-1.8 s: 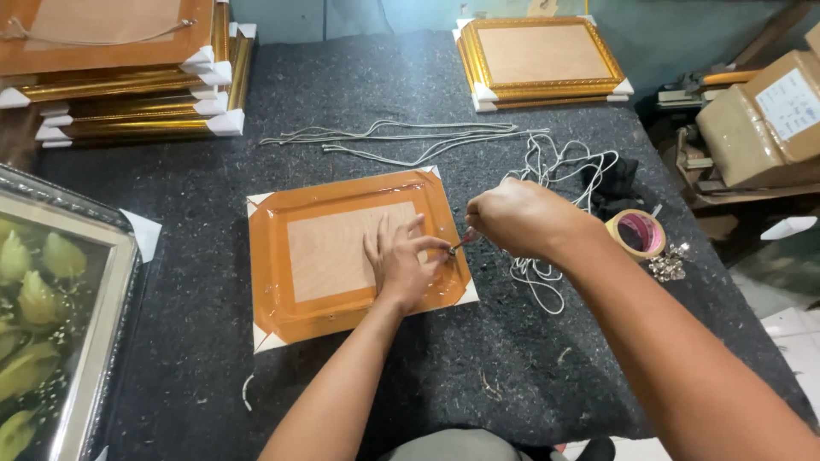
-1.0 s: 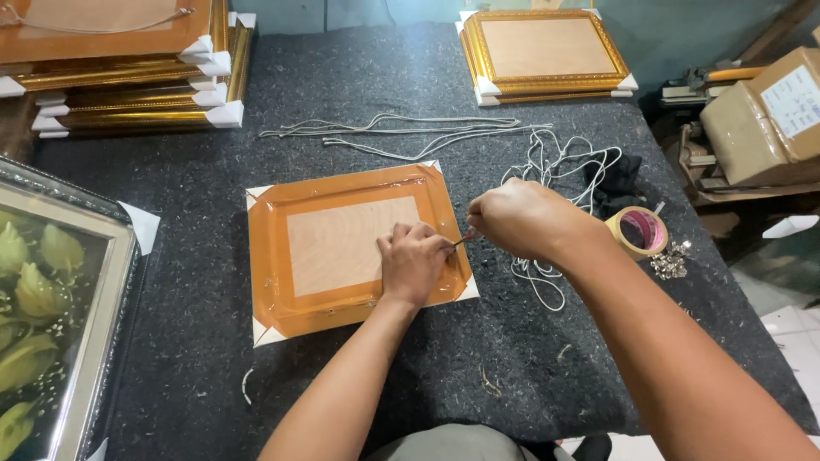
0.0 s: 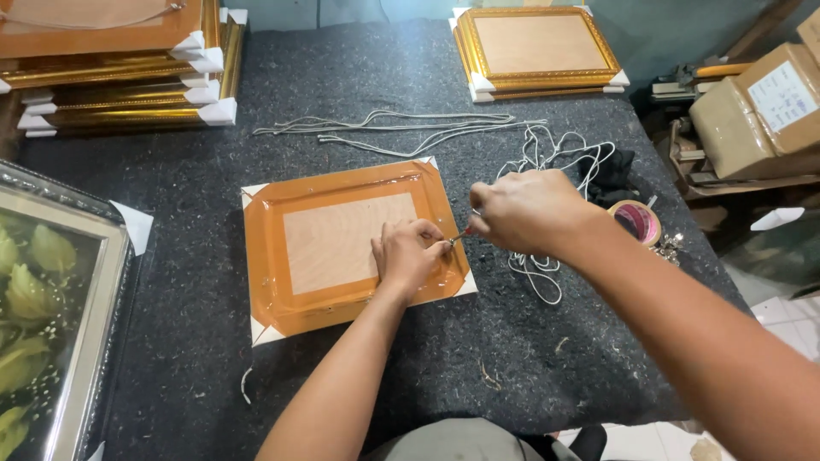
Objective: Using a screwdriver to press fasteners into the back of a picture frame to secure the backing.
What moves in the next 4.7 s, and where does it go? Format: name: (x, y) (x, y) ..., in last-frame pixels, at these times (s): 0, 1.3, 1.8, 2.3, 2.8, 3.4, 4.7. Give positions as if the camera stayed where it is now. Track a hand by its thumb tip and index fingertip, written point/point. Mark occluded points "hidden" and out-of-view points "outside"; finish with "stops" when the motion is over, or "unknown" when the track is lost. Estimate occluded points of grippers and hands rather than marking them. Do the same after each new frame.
left hand: (449, 248)/(440, 241) (448, 250)/(419, 225) stops
right hand: (473, 220)/(483, 209) (476, 213)/(494, 205) (479, 214)/(486, 230) (497, 229)/(475, 234) (510, 223)/(480, 220) (475, 222)/(491, 205) (494, 230)/(497, 227)

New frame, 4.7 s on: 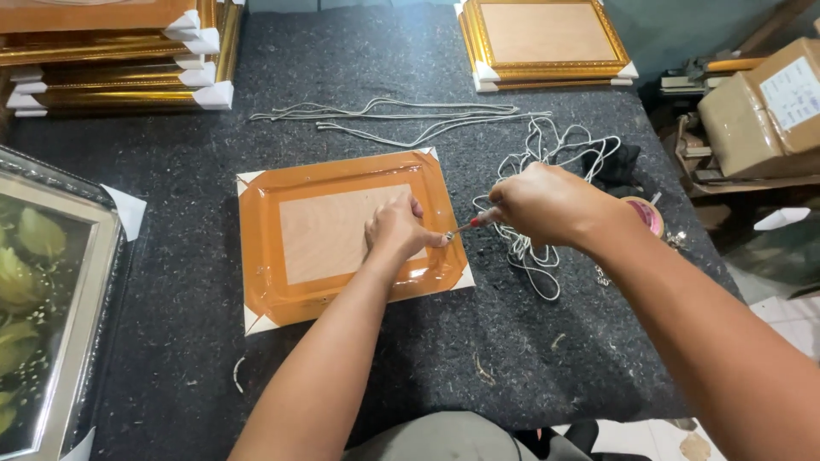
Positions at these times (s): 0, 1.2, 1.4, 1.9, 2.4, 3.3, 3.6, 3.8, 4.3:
right hand: (492, 222)/(495, 220) (479, 206)/(471, 204) (484, 205)/(484, 204) (478, 201)/(476, 210) (480, 216)/(469, 221) (497, 226)/(482, 188) (484, 206)/(475, 206) (469, 194)/(485, 199) (475, 199)/(487, 219)

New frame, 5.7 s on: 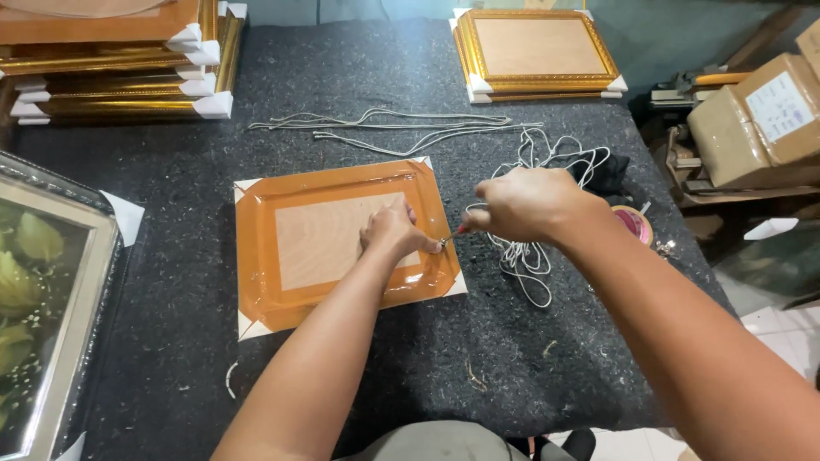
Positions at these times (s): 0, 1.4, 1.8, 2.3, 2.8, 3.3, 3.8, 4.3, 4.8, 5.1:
right hand: (461, 221)/(480, 207) (492, 233)/(468, 233) (497, 240)/(471, 234) (479, 227)/(462, 227) (498, 233)/(465, 205) (475, 208)/(491, 214) (475, 210)/(490, 222) (474, 201)/(482, 215) (473, 205)/(472, 215) (488, 221)/(460, 216)

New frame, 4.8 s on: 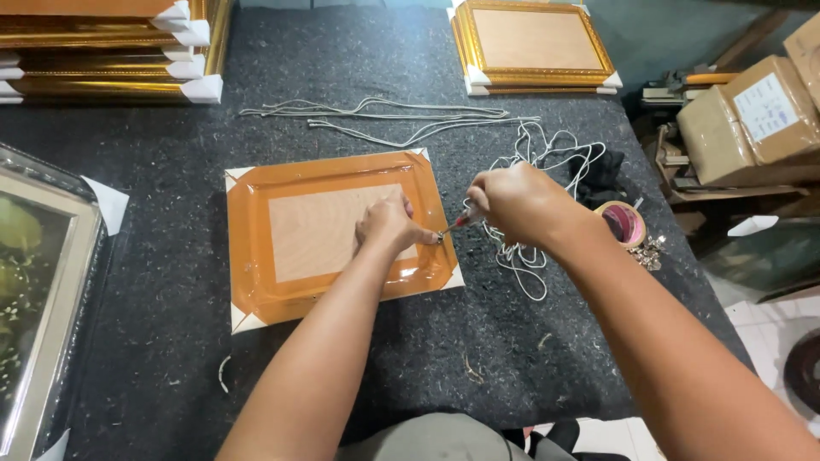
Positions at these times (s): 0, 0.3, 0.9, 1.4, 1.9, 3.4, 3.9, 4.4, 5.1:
right hand: (474, 198)/(472, 207) (490, 214)/(460, 208) (500, 219)/(476, 214) (500, 228)/(480, 192) (486, 200)/(502, 207) (489, 194)/(496, 202) (474, 214)/(478, 225) (483, 223)/(478, 223) (466, 201)/(485, 218)

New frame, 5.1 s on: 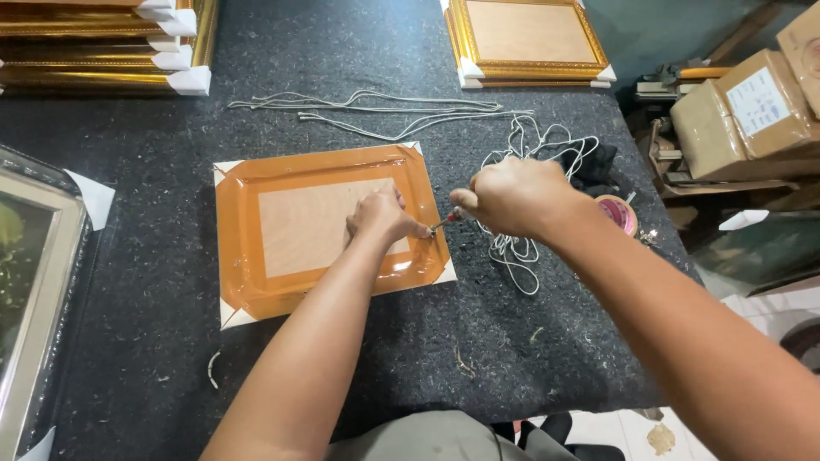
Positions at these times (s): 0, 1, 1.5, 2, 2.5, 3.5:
red and black screwdriver: (461, 213) (469, 209) (516, 236) (494, 241) stops
left hand: (429, 239)/(402, 211) (429, 237)/(403, 211) (428, 236)/(404, 211) (441, 225)/(408, 210) (429, 231)/(407, 211) (435, 276)/(428, 264)
right hand: (457, 194)/(476, 211) (477, 199)/(488, 211) (533, 232)/(519, 253) (501, 248)/(500, 255) (500, 249)/(501, 257) (490, 258)/(498, 245)

